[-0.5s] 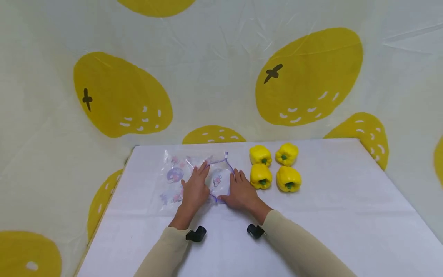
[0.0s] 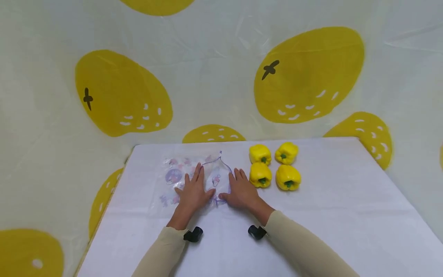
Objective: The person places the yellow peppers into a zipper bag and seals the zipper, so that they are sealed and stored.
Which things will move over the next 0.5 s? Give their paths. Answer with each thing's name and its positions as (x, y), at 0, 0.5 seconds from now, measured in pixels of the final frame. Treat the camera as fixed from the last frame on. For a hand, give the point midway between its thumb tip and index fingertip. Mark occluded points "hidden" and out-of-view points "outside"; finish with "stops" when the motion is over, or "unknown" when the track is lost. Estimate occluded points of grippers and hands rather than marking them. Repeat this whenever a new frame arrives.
right hand: (230, 185) (253, 169)

